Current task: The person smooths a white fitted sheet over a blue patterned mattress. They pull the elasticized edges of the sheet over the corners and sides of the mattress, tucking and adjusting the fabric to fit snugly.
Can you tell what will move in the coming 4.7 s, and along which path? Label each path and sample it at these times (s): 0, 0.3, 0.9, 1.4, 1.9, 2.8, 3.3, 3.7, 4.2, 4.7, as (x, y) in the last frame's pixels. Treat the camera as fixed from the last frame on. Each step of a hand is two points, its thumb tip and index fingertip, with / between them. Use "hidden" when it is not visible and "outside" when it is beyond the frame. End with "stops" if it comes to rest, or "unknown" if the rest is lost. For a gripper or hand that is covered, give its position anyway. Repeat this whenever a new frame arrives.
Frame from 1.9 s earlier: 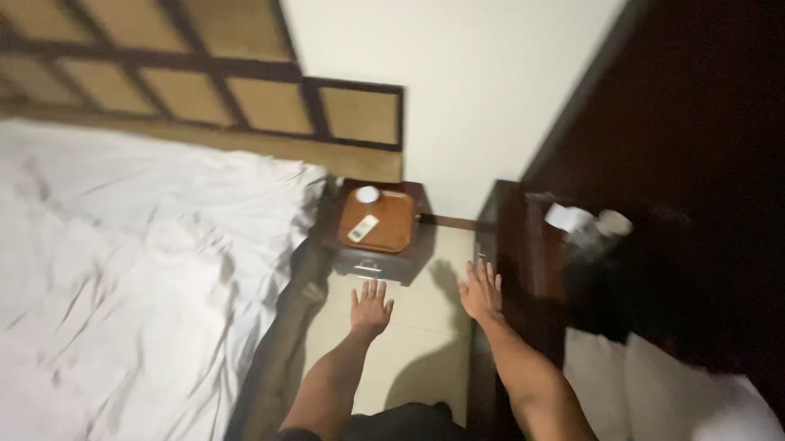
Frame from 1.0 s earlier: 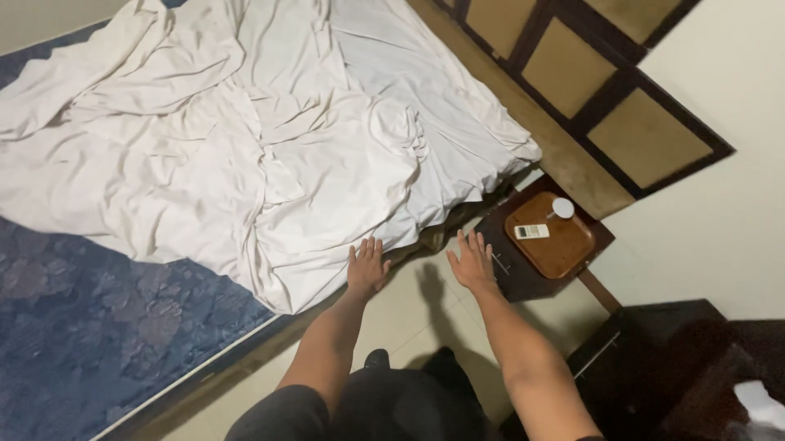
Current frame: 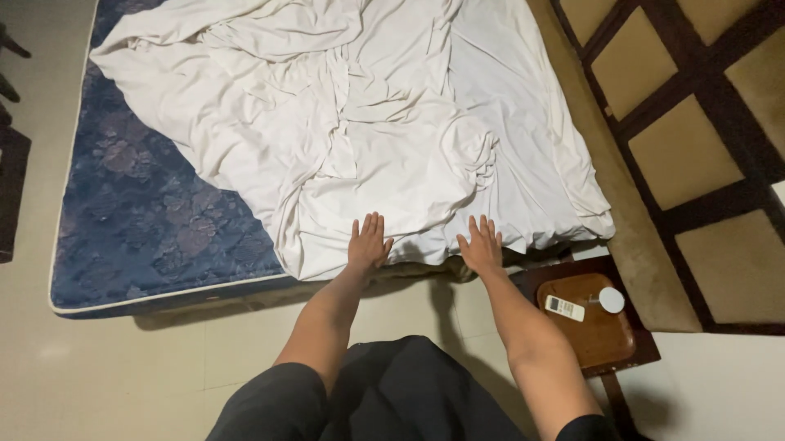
left hand: (391, 238)/(380, 215) (397, 236)/(385, 213) (398, 236)/(385, 214) (390, 233)/(375, 212) (380, 234)/(364, 213) (310, 217)/(300, 195) (322, 209)/(313, 187) (339, 203)/(329, 180) (324, 188)/(315, 164) (325, 187)/(324, 164)
right hand: (458, 237)/(472, 216) (466, 234)/(479, 214) (469, 233)/(480, 214) (458, 234)/(468, 213) (441, 225)/(450, 204) (370, 213)/(384, 193) (393, 196)/(409, 178) (404, 197)/(420, 180) (368, 185)/(382, 165) (344, 187)/(352, 162)

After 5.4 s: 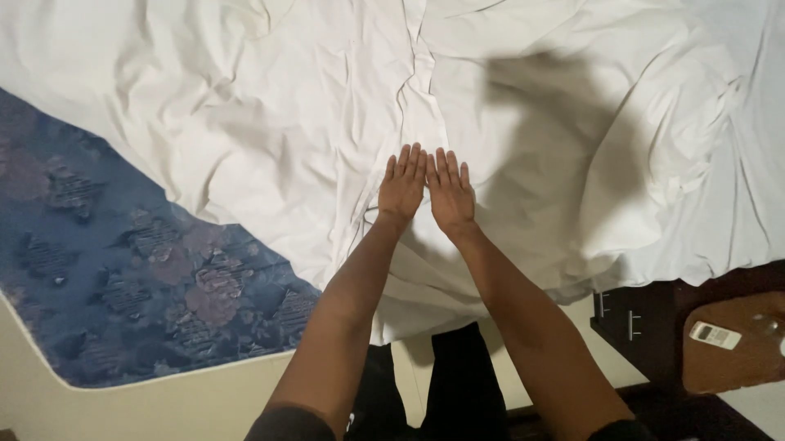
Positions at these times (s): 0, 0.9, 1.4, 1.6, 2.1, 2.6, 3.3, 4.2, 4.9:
white fitted sheet: (429, 123) (436, 52) (450, 91) (463, 105) (405, 154) (433, 143) (369, 152) stops
left hand: (417, 183)/(421, 151) (344, 245)/(343, 199) (311, 294)/(305, 256) (270, 323)/(262, 285) (131, 397)/(112, 368) (260, 405)/(264, 378) outside/(161, 406) (156, 391)/(152, 352) (48, 370)/(47, 332)
right hand: (439, 188)/(431, 156) (387, 240)/(364, 196) (349, 290)/(323, 253) (310, 312)/(280, 277) (152, 380)/(130, 349) (304, 399)/(290, 368) (220, 428)/(205, 385) (263, 400)/(318, 372) (155, 384)/(218, 368)

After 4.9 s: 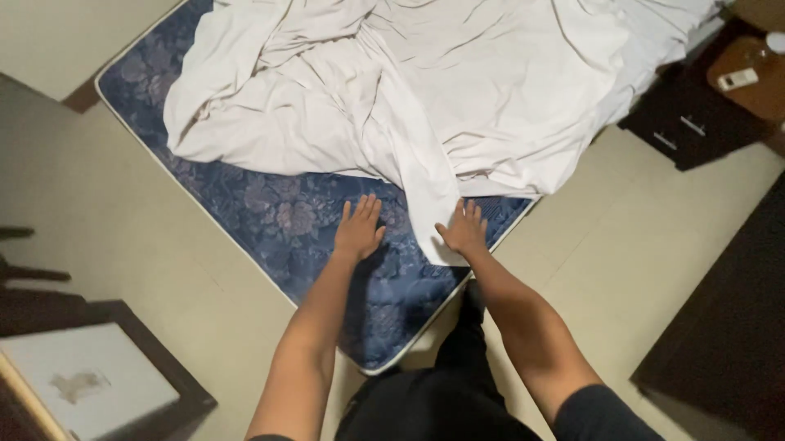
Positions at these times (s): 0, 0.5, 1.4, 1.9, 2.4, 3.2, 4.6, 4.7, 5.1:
white fitted sheet: (423, 80) (423, 80) (423, 80) (377, 132) (371, 134) (361, 138) (374, 168) (378, 172) (373, 160)
left hand: (384, 230)/(377, 201) (377, 225)/(379, 195) (406, 196)/(415, 173) (422, 182)/(426, 176) unknown
right hand: (435, 228)/(462, 200) (447, 234)/(480, 211) (403, 213)/(437, 185) (438, 193)/(447, 172) unknown

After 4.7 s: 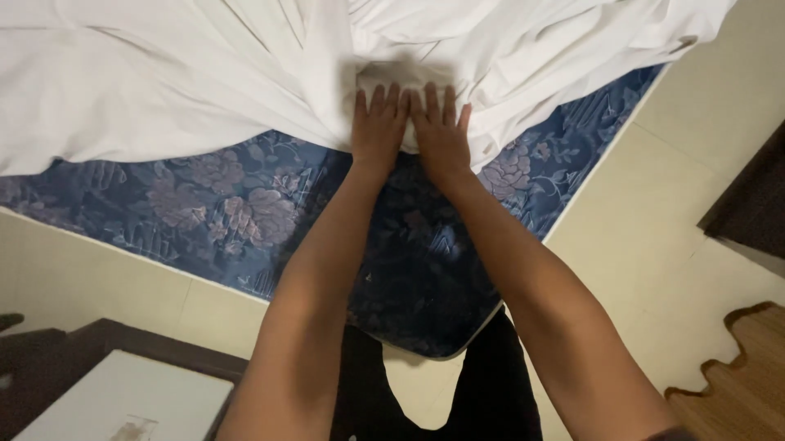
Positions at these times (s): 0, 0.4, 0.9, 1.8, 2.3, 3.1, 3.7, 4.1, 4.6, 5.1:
white fitted sheet: (356, 67) (340, 54) (354, 73) (361, 91) (356, 75) (367, 76) (361, 84) (367, 78) (357, 74) (352, 85)
left hand: (397, 124)/(405, 91) (394, 175)/(393, 165) (410, 188)/(414, 156) (422, 203)/(425, 171) (420, 224)/(425, 191) (443, 228)/(450, 198) (442, 222)/(447, 197) (430, 238)/(440, 203) (410, 224)/(417, 200) (384, 219)/(400, 184)
right hand: (422, 132)/(415, 93) (415, 186)/(408, 160) (423, 193)/(416, 154) (434, 206)/(421, 167) (439, 229)/(429, 191) (463, 227)/(456, 193) (458, 213)/(450, 183) (451, 234)/(442, 198) (440, 240)/(427, 212) (382, 258)/(395, 193)

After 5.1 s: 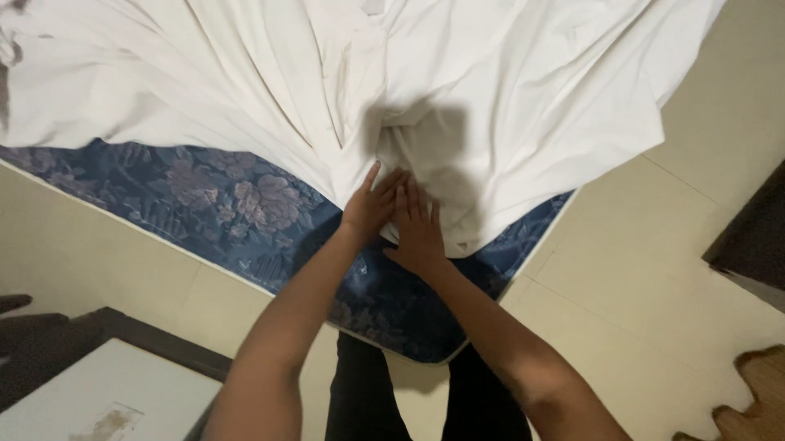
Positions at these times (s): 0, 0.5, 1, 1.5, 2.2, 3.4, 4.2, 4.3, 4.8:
white fitted sheet: (368, 88) (345, 88) (336, 101) (308, 84) (298, 80) (280, 99) (287, 125) (285, 129) (284, 121)
left hand: (388, 217)/(406, 185) (395, 214)/(402, 185) (374, 210)/(388, 188) (365, 223)/(377, 202) (349, 235)/(365, 214) (330, 278)/(346, 257) (358, 319)/(374, 285) (346, 324)/(371, 278) (345, 315)/(363, 283)
right hand: (383, 253)/(400, 191) (397, 222)/(402, 190) (375, 240)/(386, 194) (374, 238)/(379, 205) (362, 245)/(370, 219) (343, 295)/(352, 265) (357, 327)/(376, 291) (345, 324)/(367, 282) (344, 311)/(361, 280)

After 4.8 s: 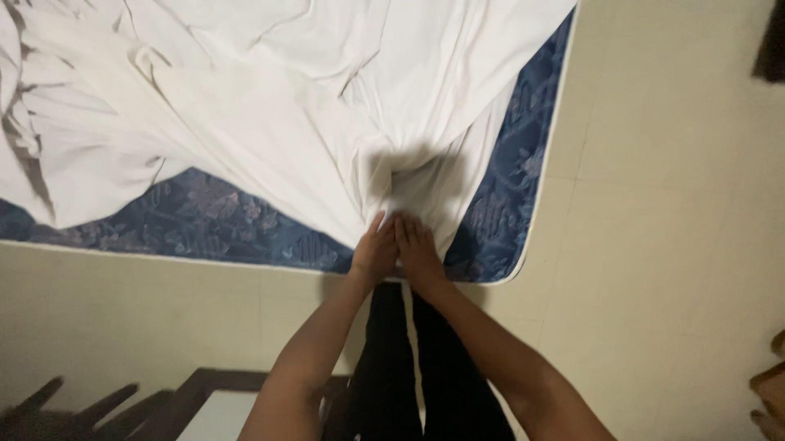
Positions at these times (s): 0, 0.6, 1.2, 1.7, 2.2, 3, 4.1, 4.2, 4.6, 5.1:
white fitted sheet: (270, 96) (269, 101) (277, 117) (301, 131) (313, 135) (361, 133) (399, 188) (388, 174) (417, 221) (432, 232)
left hand: (401, 260)/(405, 225) (392, 246)/(399, 217) (410, 289)/(414, 266) (432, 275)/(435, 246) (476, 300)/(471, 269) (460, 262)/(462, 237) (466, 245)/(461, 230) (466, 242)/(462, 227) (479, 262)/(476, 245) (486, 260)/(481, 247)
right hand: (398, 255)/(400, 217) (386, 271)/(390, 223) (425, 287)/(410, 258) (439, 274)/(428, 242) (472, 299)/(462, 264) (484, 268)/(469, 240) (483, 260)/(473, 244) (482, 250)/(471, 237) (495, 264)/(485, 250) (498, 265)/(492, 253)

